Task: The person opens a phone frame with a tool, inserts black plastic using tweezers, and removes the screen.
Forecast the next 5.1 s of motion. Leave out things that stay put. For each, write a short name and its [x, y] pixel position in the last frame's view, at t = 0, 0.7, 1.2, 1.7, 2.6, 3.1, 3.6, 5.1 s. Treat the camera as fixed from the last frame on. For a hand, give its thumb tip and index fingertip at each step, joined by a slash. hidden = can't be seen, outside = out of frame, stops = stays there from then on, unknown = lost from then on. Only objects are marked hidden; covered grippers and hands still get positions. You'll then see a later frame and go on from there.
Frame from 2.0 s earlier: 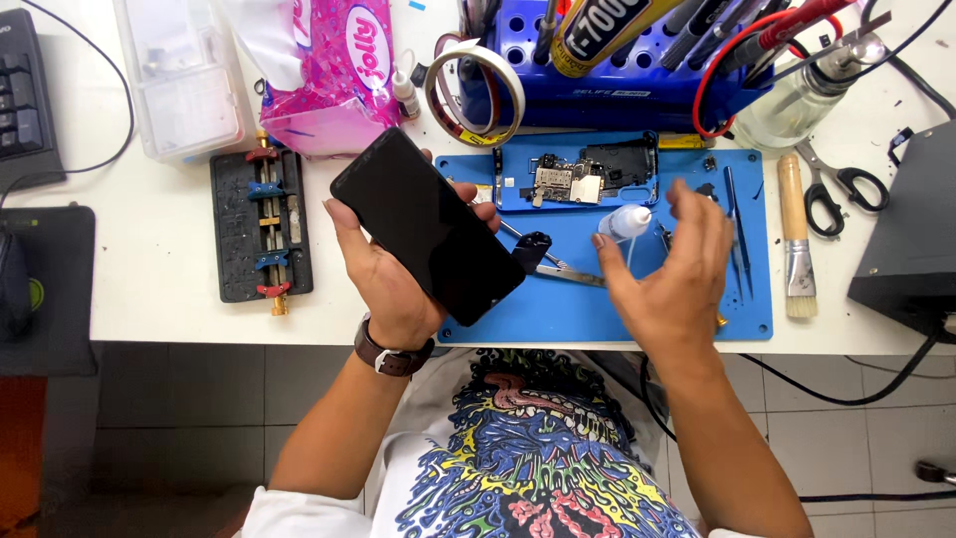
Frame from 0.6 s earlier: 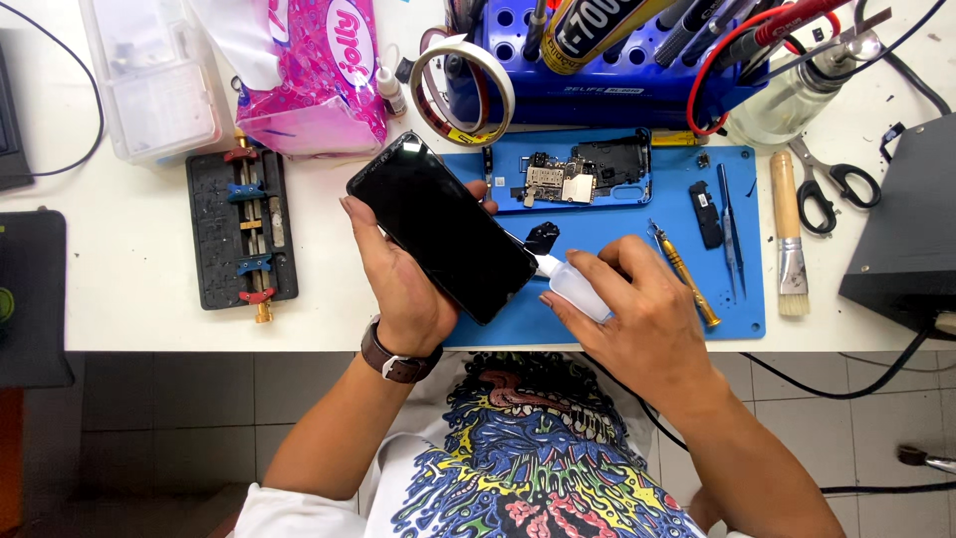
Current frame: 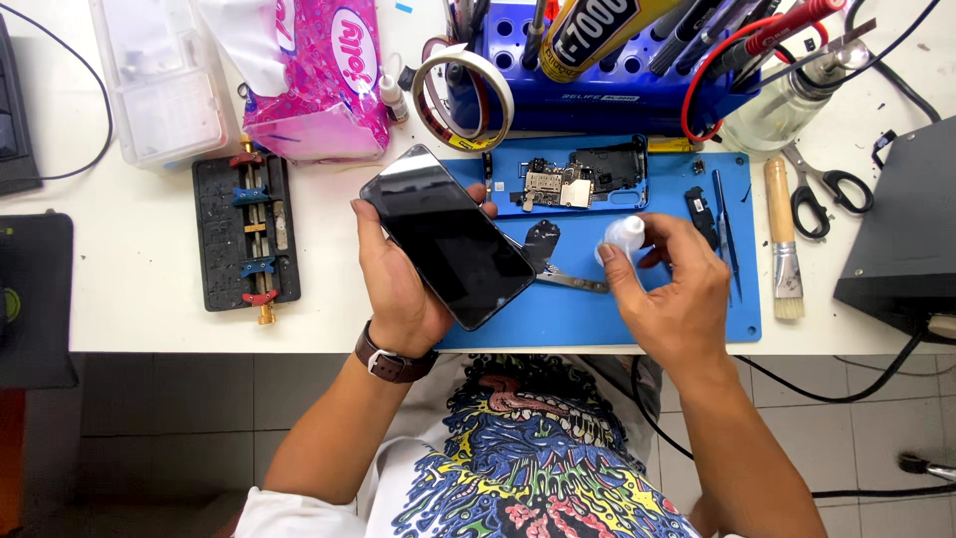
phone screen panel: [447, 236] [425, 238] [398, 233] [433, 240] [456, 220] [458, 202] [463, 196] [447, 228]
black phone frame with grey metal plate: [450, 239] [428, 241] [402, 235] [436, 243] [459, 223] [462, 207] [465, 200] [450, 231]
black plastic pry pick: [542, 241] [513, 285] [495, 276] [507, 268] [507, 229] [508, 229] [510, 229] [514, 169]
left hand: [357, 201]/[454, 179] [333, 202]/[445, 182] [310, 206]/[432, 181] [371, 214]/[451, 187] [399, 187]/[417, 155] [500, 292]/[395, 188] [475, 272]/[401, 182] [473, 303]/[391, 224]
right hand: [605, 249]/[631, 229] [531, 308]/[532, 282] [496, 273]/[496, 284] [496, 264]/[494, 274] [501, 224]/[497, 235] [497, 227]/[497, 235] [495, 219]/[493, 234] [504, 159]/[502, 171]

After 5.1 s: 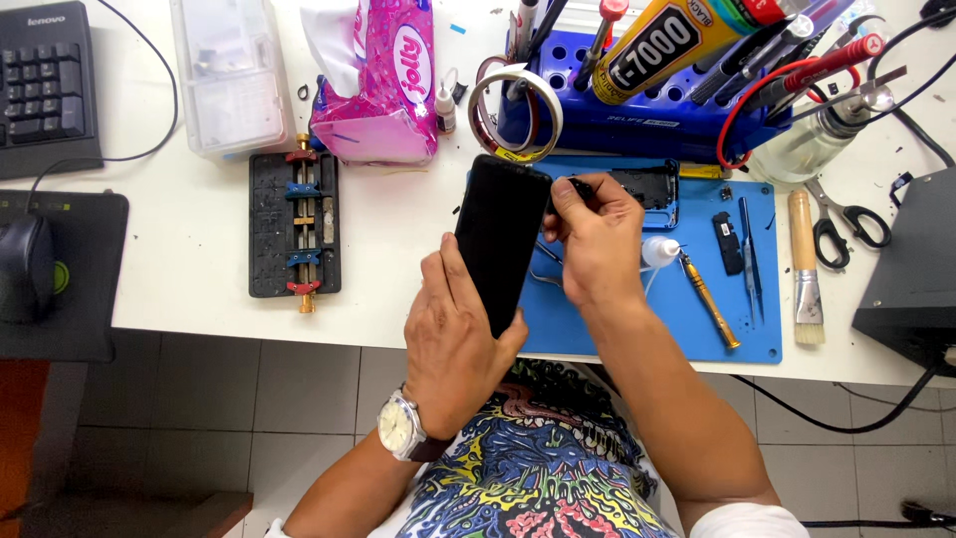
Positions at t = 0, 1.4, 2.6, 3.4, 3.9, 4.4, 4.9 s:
phone screen panel: [499, 239] [494, 215] [518, 218] [515, 227] [510, 226] stops
black phone frame with grey metal plate: [502, 242] [499, 220] [528, 233] [525, 239] [523, 240] [522, 242] [518, 248]
black plastic pry pick: [577, 188] [540, 250] [554, 256] [552, 252] [556, 255] [561, 263] [561, 262]
left hand: [517, 312]/[449, 231] [518, 301]/[451, 196] [514, 303]/[480, 203] [513, 304]/[465, 192] [512, 301]/[459, 187] [506, 300]/[460, 192] [496, 295]/[483, 217]
right hand: [555, 179]/[553, 190] [518, 247]/[519, 255] [531, 259]/[536, 246] [532, 263]/[535, 233] [531, 260]/[536, 218] [531, 263]/[530, 216] [535, 261]/[527, 203]

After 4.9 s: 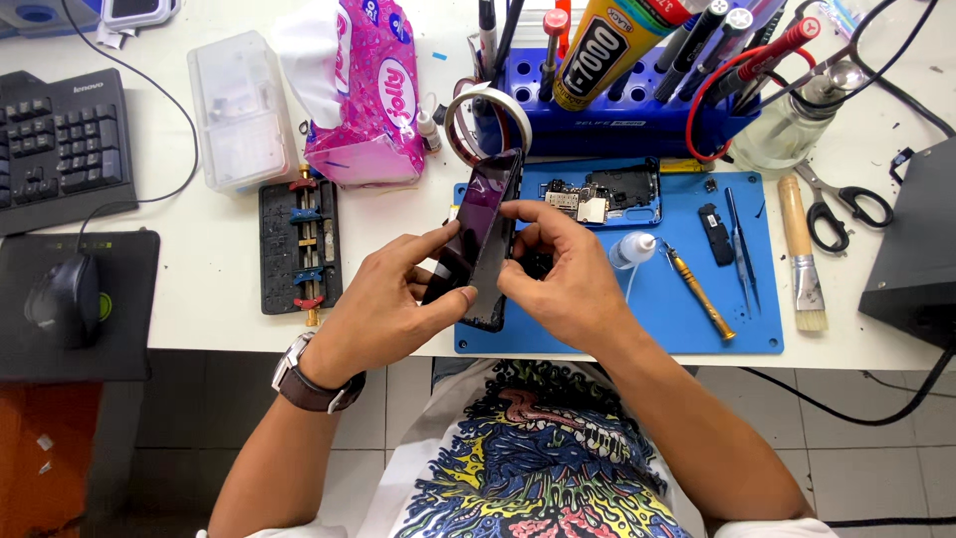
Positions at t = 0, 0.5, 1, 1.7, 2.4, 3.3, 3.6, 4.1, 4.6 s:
phone screen panel: [474, 230] [474, 218] [468, 219] [442, 223] [444, 220] [430, 177] [422, 164] [422, 170] [436, 157]
black phone frame with grey metal plate: [491, 254] [492, 255] [492, 260] [491, 269] [494, 286] [495, 329] [495, 335] [493, 348] [509, 348]
left hand: [468, 299]/[458, 228] [454, 292]/[458, 232] [434, 289]/[441, 232] [412, 251]/[400, 171] [442, 229]/[383, 161] [379, 163]/[391, 163] [366, 139]/[386, 153] [368, 130]/[387, 139] [403, 170]/[417, 156]
right hand: [508, 265]/[497, 211] [516, 268]/[494, 201] [523, 274]/[494, 203] [519, 283]/[498, 197] [535, 294]/[512, 209] [538, 337]/[511, 238] [536, 350]/[507, 240] [535, 361]/[502, 251] [555, 368]/[524, 245]

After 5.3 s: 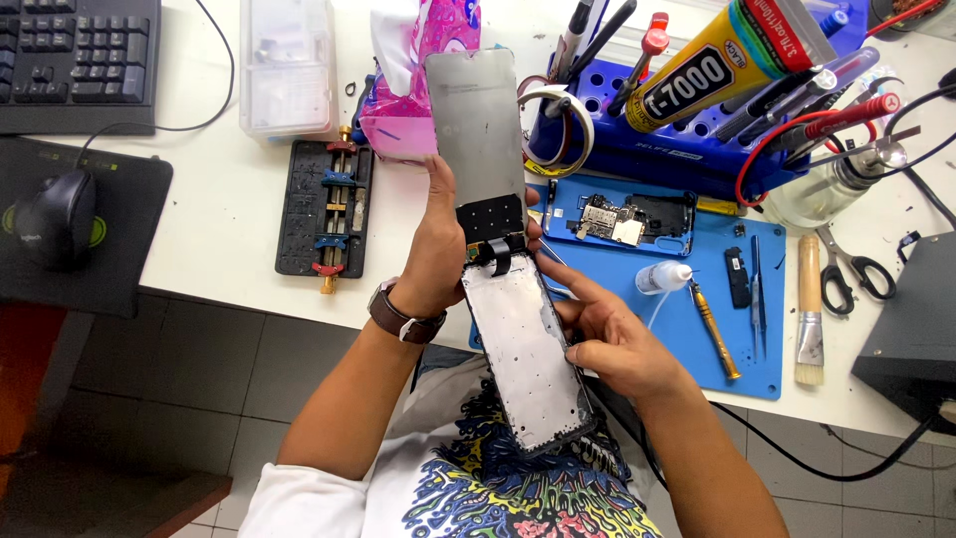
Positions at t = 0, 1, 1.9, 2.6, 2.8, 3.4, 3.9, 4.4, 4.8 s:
phone screen panel: [480, 149] [481, 153] [481, 154] [376, 134] [371, 138] [396, 154] [384, 152] [380, 145] [360, 155]
black phone frame with grey metal plate: [524, 353] [522, 344] [520, 345] [489, 288] [488, 289] [512, 277] stops
slim metal spudger: hidden hidden hidden [541, 244] [538, 243] [567, 265] [601, 291] stops
left hand: [426, 159]/[541, 195] [436, 148]/[539, 197] [436, 141]/[535, 191] [341, 175]/[442, 152] [339, 170]/[431, 151] [369, 181]/[451, 155] [361, 183]/[461, 152] [362, 172]/[455, 143] [378, 201]/[366, 179]
right hand: [568, 360]/[536, 258] [566, 349]/[539, 261] [566, 349]/[539, 258] [560, 288]/[546, 255] [561, 287]/[555, 257] [487, 318]/[535, 222] [481, 319]/[536, 229] stops

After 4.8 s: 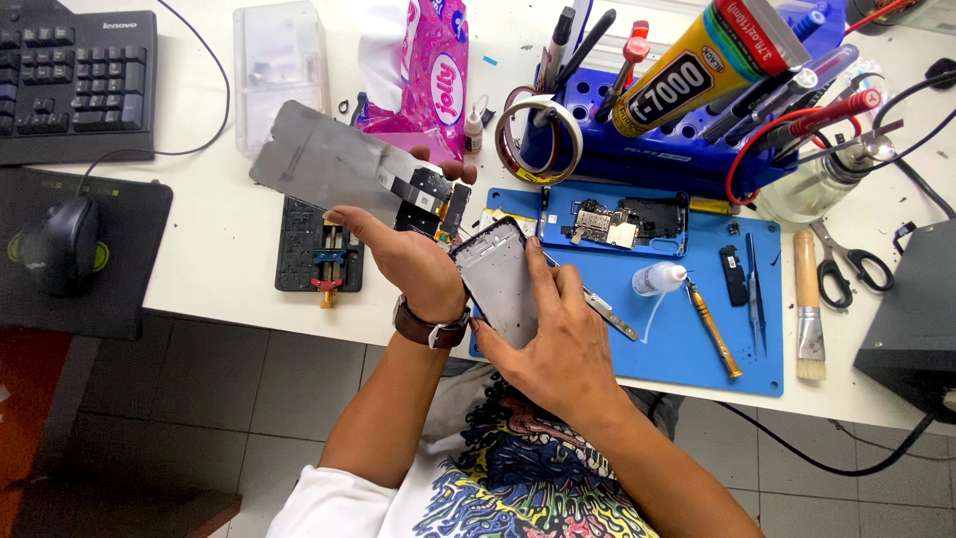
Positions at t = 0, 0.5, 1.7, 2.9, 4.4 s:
phone screen panel: [353, 170] [295, 154] [442, 233] [447, 211] [464, 240]
black phone frame with grey metal plate: [505, 287] [507, 291] [550, 236] [520, 255] [554, 309]
left hand: [372, 214]/[360, 194] [266, 206]/[345, 122] [416, 239]/[426, 269] [452, 246]/[440, 191] [532, 280]/[537, 248]
right hand: [479, 326]/[529, 237] [479, 328]/[534, 243] [523, 276]/[580, 189] [495, 299]/[549, 209] [511, 346]/[520, 281]

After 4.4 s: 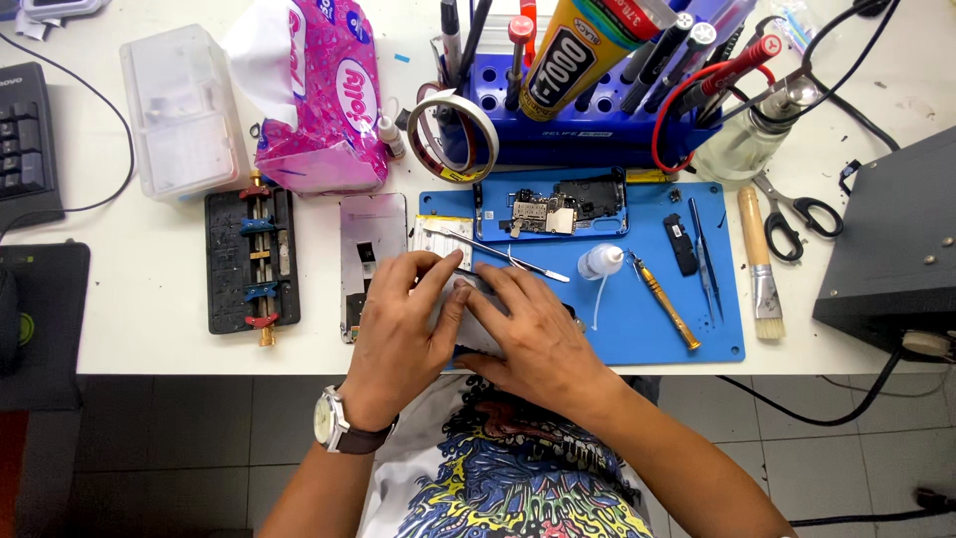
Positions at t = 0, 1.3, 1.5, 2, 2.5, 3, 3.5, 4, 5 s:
slim metal spudger: [497, 254] [479, 224] [470, 219] [591, 286] [828, 171] [785, 108] [787, 96] [831, 71] [799, 72]
silver metal tweezers: [564, 283] [564, 283] [564, 283] [564, 283] [564, 283] [564, 283] [564, 283] [564, 283] [584, 289]
left hand: [463, 289]/[463, 254] [411, 209]/[414, 168] [382, 200]/[391, 169] [510, 278]/[525, 245] [625, 317]/[622, 262] [535, 275]/[538, 236] [535, 291]/[561, 265] [530, 279]/[549, 282] [534, 276]/[556, 275]
right hand: [461, 355]/[457, 289] [483, 228]/[490, 225] [478, 234]/[483, 220] [619, 298]/[615, 280] [835, 174]/[836, 163] [791, 94]/[785, 100] [794, 93]/[797, 103] [854, 60]/[836, 78] [812, 58]/[807, 79]

